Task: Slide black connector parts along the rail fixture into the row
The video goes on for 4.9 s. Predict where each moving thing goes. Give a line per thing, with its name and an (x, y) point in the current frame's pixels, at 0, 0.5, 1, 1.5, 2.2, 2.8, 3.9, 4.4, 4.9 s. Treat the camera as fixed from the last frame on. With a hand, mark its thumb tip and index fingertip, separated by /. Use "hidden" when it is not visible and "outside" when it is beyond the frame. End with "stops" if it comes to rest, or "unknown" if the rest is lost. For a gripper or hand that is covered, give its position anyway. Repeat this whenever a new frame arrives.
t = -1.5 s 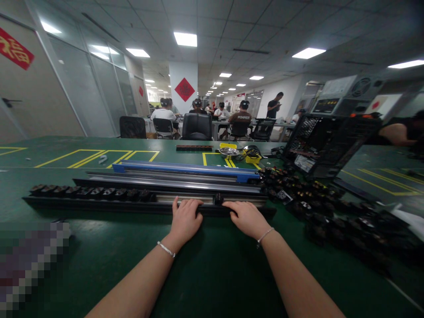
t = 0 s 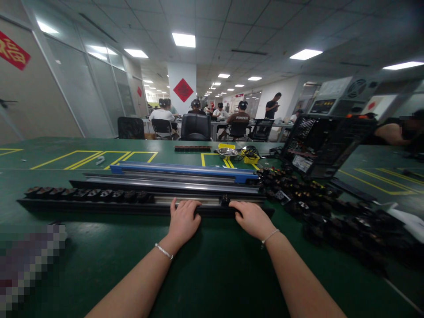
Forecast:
black connector part: (225, 201) (225, 200) (228, 201) (233, 201) (235, 201) (237, 201) (245, 199) (247, 200) (252, 200)
right hand: (238, 213)/(229, 206) (240, 213)/(229, 206) (240, 212)/(232, 207) (238, 211)/(238, 207) (231, 200)/(230, 195) (233, 200)/(233, 196) (241, 201)/(244, 194) (244, 202)/(245, 194) (248, 202)/(251, 195)

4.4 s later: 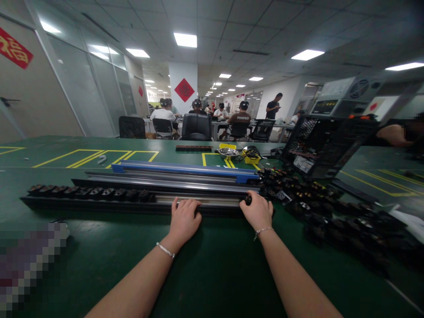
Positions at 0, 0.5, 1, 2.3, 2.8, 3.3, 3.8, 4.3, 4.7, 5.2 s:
black connector part: (248, 200) (253, 201) (254, 200) (257, 200) (260, 199) (263, 198) (265, 198) (269, 200) (270, 200) (302, 206)
right hand: (245, 202)/(246, 194) (249, 202)/(253, 195) (249, 202)/(252, 194) (254, 201)/(255, 191) (257, 202)/(257, 191) (260, 202)/(259, 190) (260, 201)/(264, 192) (262, 201)/(267, 194) (263, 202)/(265, 196) (293, 206)/(298, 201)

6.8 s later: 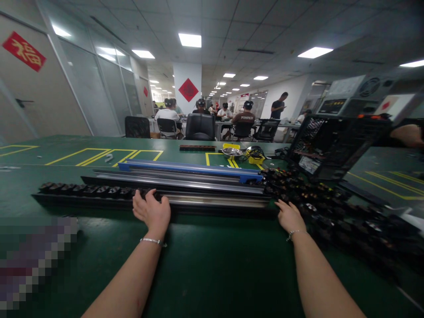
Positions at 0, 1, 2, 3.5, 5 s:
black connector part: (156, 194) (159, 196) (162, 196) (161, 196) (167, 195)
left hand: (163, 197)/(155, 191) (166, 198)/(160, 194) (167, 199)/(163, 195) (169, 202)/(169, 197) (172, 203)/(174, 197)
right hand: (279, 211)/(271, 203) (261, 202)/(256, 198) stops

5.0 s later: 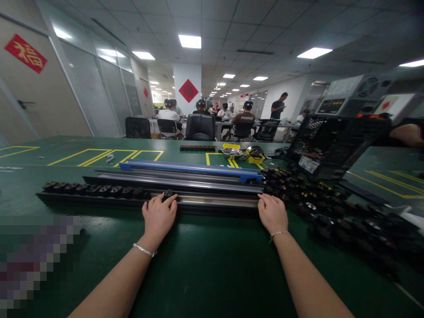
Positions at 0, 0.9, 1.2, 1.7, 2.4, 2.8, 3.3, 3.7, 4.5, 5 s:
black connector part: (168, 194) (173, 194) (174, 194) (175, 194) (178, 195) (180, 195) (183, 195) (185, 196) (189, 197) (192, 197)
left hand: (173, 202)/(175, 196) (176, 203)/(179, 197) (178, 203)/(181, 198) (178, 204)/(181, 198) (180, 204)/(184, 198) (182, 205)/(186, 199) (184, 207)/(188, 200) (186, 208)/(190, 201) (186, 210)/(185, 198) (188, 212)/(188, 197)
right hand: (262, 201)/(257, 195) (262, 201)/(257, 195) (262, 201)/(258, 195) (262, 201)/(257, 195) (262, 201)/(257, 195) (262, 201)/(258, 195) (261, 201)/(257, 195) (262, 201)/(257, 195) (262, 201)/(257, 195) (250, 202)/(247, 191)

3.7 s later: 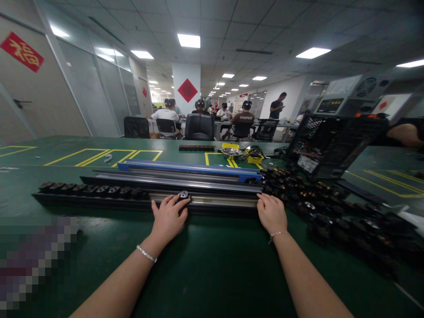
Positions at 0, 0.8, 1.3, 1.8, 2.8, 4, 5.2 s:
black connector part: (184, 196) (188, 197) (191, 197) (194, 197) (199, 198) (204, 198) (212, 199)
left hand: (185, 208)/(189, 201) (184, 210)/(183, 198) (187, 212)/(187, 198) (189, 213)/(190, 197) (191, 217)/(195, 196) stops
right hand: (261, 200)/(257, 195) (261, 201)/(256, 195) (249, 202)/(246, 191) (216, 213)/(208, 200) (212, 214)/(202, 203) (218, 213)/(206, 203) (227, 211)/(215, 205)

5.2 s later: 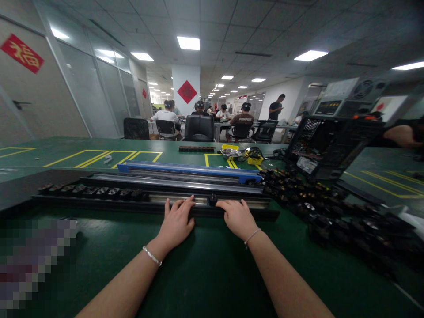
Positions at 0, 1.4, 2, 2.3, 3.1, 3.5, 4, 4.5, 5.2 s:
black connector part: (213, 201) (219, 200) (222, 201) (225, 201) (229, 201) (230, 201) (232, 201) (235, 202) (237, 202)
right hand: (227, 212)/(215, 206) (235, 213)/(222, 206) (238, 214)/(225, 206) (240, 213)/(228, 206) (241, 211)/(232, 207) (240, 210)/(233, 207) (241, 211)/(235, 208) (245, 212)/(238, 208) (246, 209)/(240, 210)

